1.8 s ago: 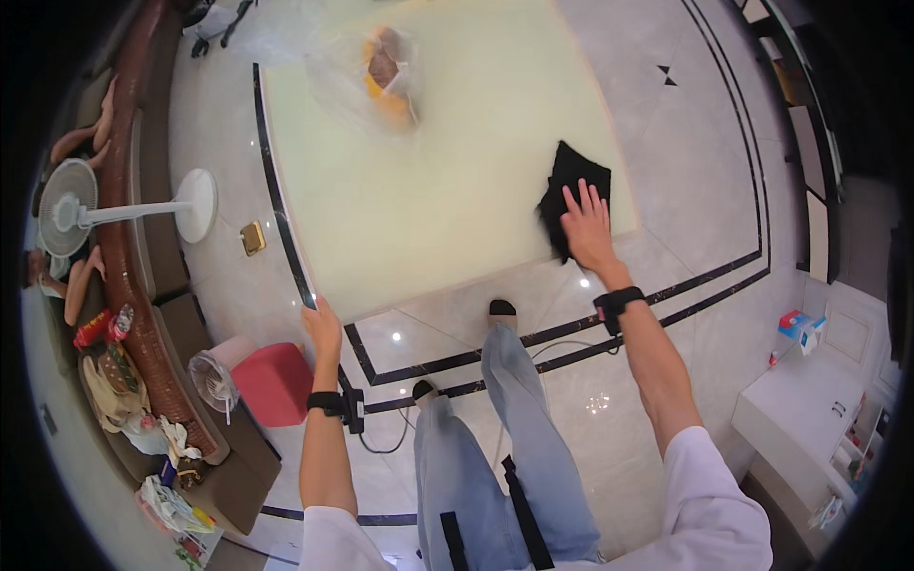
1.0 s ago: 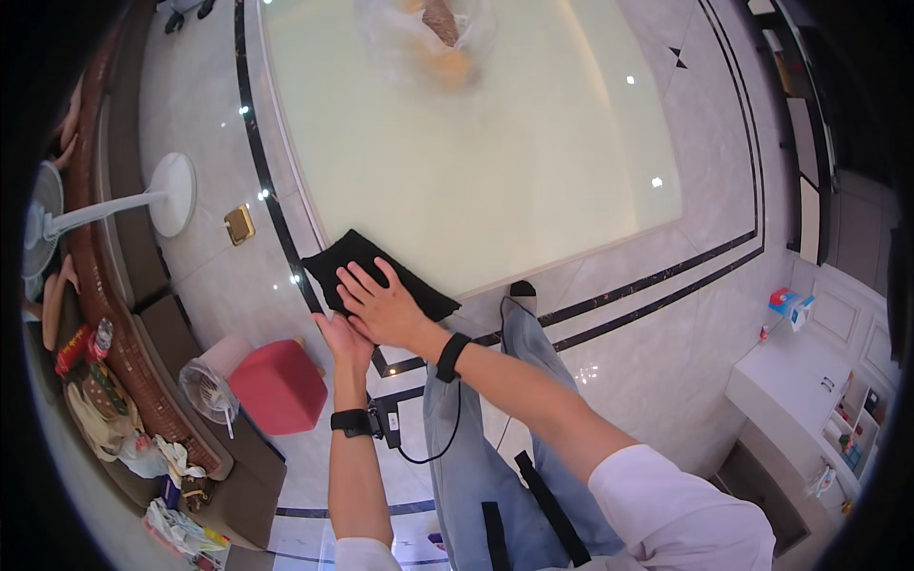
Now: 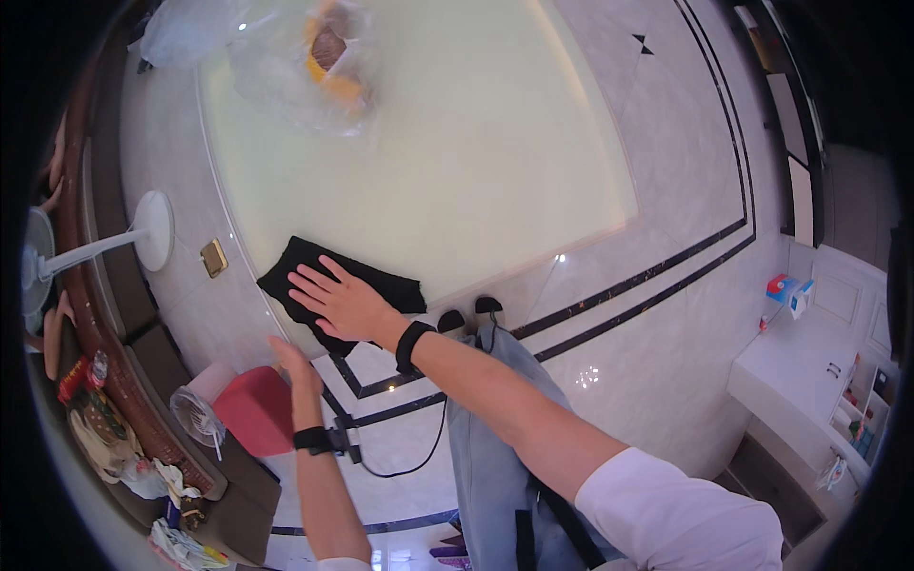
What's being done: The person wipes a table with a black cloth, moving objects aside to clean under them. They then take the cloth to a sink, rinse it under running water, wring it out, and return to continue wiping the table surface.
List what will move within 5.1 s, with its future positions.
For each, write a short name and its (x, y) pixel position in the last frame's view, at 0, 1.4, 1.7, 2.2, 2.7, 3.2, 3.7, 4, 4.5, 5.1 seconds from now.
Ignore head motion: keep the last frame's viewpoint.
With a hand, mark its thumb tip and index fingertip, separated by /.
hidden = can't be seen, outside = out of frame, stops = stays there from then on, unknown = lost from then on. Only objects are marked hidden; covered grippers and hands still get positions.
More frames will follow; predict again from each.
black cloth: (336, 290) (518, 147) (458, 99) (390, 141) (388, 100) (356, 11) (433, 142) (415, 91) outside (484, 207)
left hand: (270, 330)/(293, 324) (489, 244)/(494, 290) (472, 266)/(470, 321) (446, 294)/(447, 331) (458, 313)/(479, 330) (457, 323)/(476, 328) (457, 328)/(465, 323) (457, 337)/(456, 319) (456, 335)/(465, 332) (453, 329)/(462, 314)
right hand: (317, 324)/(292, 291) (529, 178)/(489, 155) (472, 124)/(428, 114) (410, 159)/(365, 153) (402, 124)/(357, 121) (355, 26)/(322, 18) (449, 163)/(403, 163) (433, 108)/(390, 108) outside (504, 234)/(461, 236)

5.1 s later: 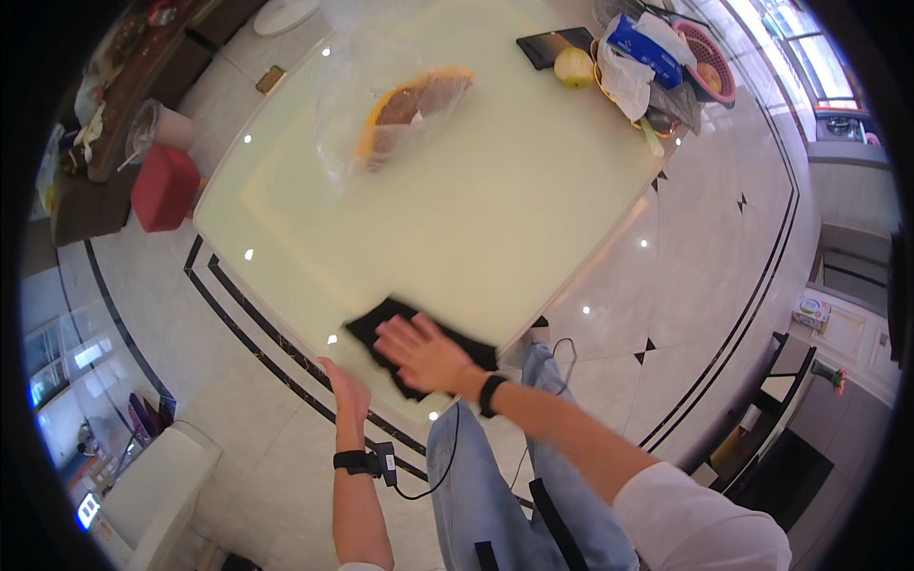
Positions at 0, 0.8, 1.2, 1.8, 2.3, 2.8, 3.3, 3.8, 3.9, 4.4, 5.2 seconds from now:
black cloth: (414, 345) (605, 197) (658, 155) (645, 171) (454, 333) (582, 188) (346, 332) (527, 262) (505, 284) (269, 243) (369, 309)
left hand: (313, 360)/(337, 357) (574, 245)/(534, 218) (575, 252)/(526, 224) (583, 244)/(536, 222) (383, 327)/(343, 335) (336, 345)/(332, 353) (286, 320)/(302, 315) (268, 292)/(291, 286) (270, 295)/(294, 289) (217, 265)/(225, 267) (218, 178)/(245, 194)
right hand: (399, 372)/(379, 339) (601, 233)/(594, 193) (663, 168)/(658, 133) (645, 200)/(633, 158) (439, 370)/(414, 347) (564, 188)/(576, 158) (332, 360)/(313, 327) (513, 262)/(534, 231) (490, 279)/(517, 252) (254, 250)/(263, 216) (353, 294)/(385, 286)

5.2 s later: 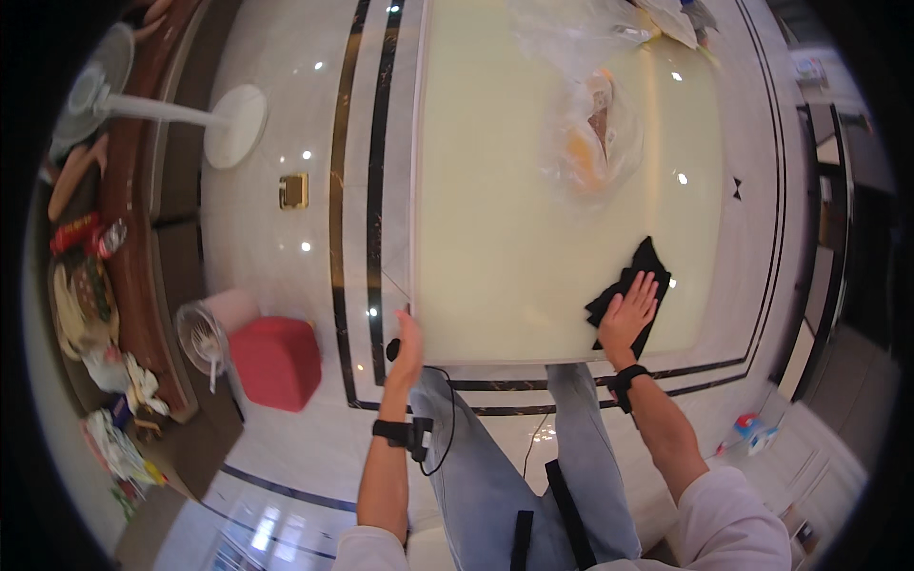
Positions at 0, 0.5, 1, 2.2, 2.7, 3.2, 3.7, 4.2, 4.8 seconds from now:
black cloth: (631, 294) (449, 291) (607, 333) (460, 266) (500, 66) (463, 106) (536, 56) outside outside
left hand: (385, 309)/(411, 300) (364, 264)/(381, 268) (412, 175)/(386, 189) (444, 51)/(445, 17) (446, 15)/(451, 1) outside outside outside unknown
right hand: (607, 295)/(630, 270) (426, 299)/(451, 265) (594, 329)/(624, 326) (444, 237)/(486, 246) (481, 55)/(522, 61) (452, 97)/(490, 112) (532, 48)/(564, 62) outside outside

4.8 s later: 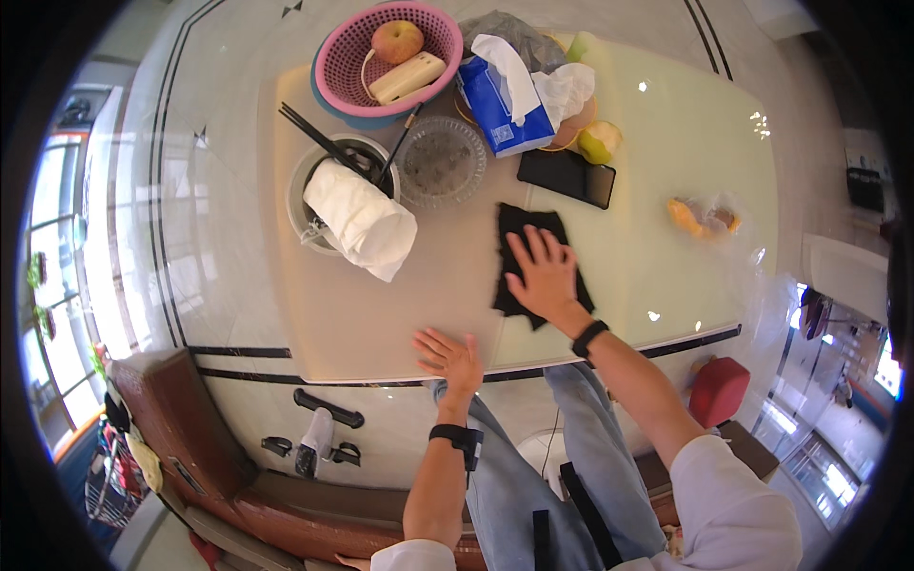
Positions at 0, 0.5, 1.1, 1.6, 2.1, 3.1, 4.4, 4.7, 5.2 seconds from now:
black cloth: (537, 261) (506, 287) (523, 299) (582, 274) (324, 329) (405, 345) (284, 94) (311, 130) (329, 88)
right hand: (516, 272)/(520, 231) (484, 295)/(494, 256) (496, 314)/(502, 273) (561, 267)/(586, 239) (310, 337)/(305, 303) (391, 341)/(421, 326) (265, 90)/(292, 67) (307, 116)/(339, 106) (329, 75)/(359, 66)

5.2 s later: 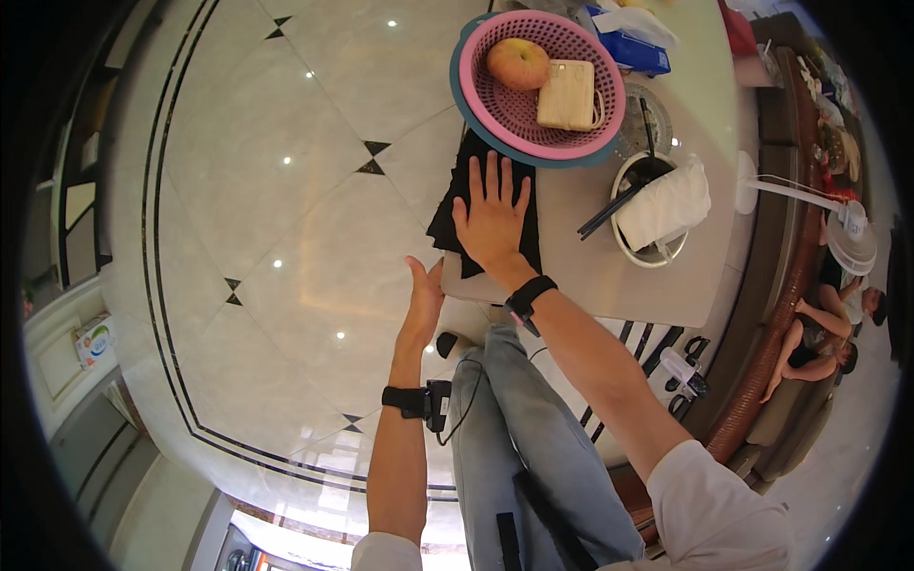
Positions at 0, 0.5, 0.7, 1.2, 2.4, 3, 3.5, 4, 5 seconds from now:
black cloth: (486, 203) (498, 255) (480, 234) (497, 233) (514, 230) (595, 290) (620, 296) (686, 275) (673, 298)
left hand: (408, 253)/(445, 254) (455, 70)/(435, 76) (468, 118)/(457, 120) (480, 101)/(478, 104) (398, 248)/(437, 258) (499, 310)/(455, 285) (567, 312)/(539, 281) (635, 320)/(621, 286) (635, 306)/(608, 294)
right hand: (461, 201)/(476, 160) (461, 271)/(468, 228) (442, 231)/(455, 191) (473, 220)/(505, 187) (491, 212)/(524, 185) (568, 294)/(587, 262) (596, 297)/(615, 269) (671, 269)/(685, 243) (664, 324)/(651, 304)

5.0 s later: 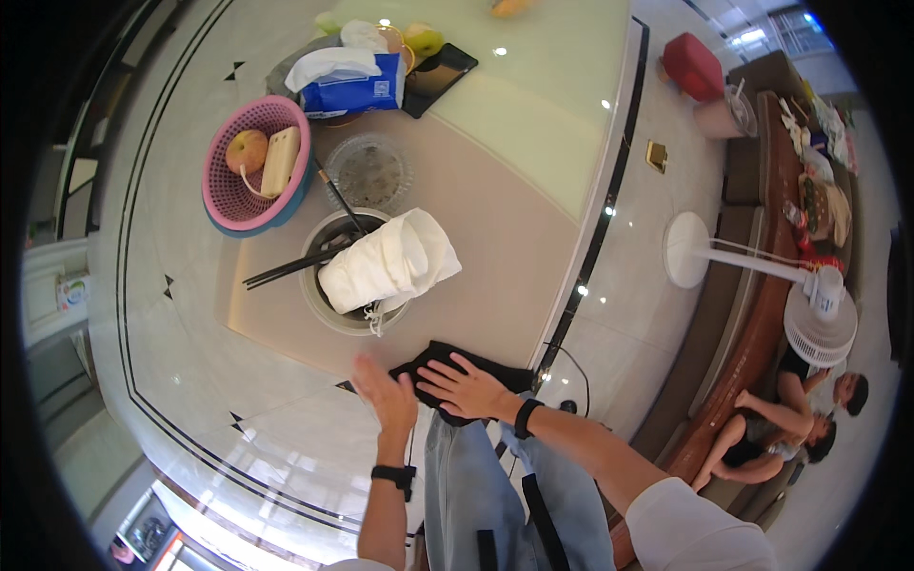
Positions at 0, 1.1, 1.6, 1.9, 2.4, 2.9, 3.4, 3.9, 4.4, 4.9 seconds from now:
black cloth: (463, 380) (442, 372) (312, 402) (99, 473) (98, 515) hidden hidden (122, 553) (133, 562) (129, 557)
left hand: (414, 377)/(372, 356) (306, 449)/(331, 424) (198, 477)/(208, 462) (110, 493)/(113, 474) unknown
right hand: (444, 405)/(422, 379) (450, 393)/(415, 367) (298, 395)/(290, 369) (84, 460)/(89, 466) (87, 491)/(97, 500) unknown

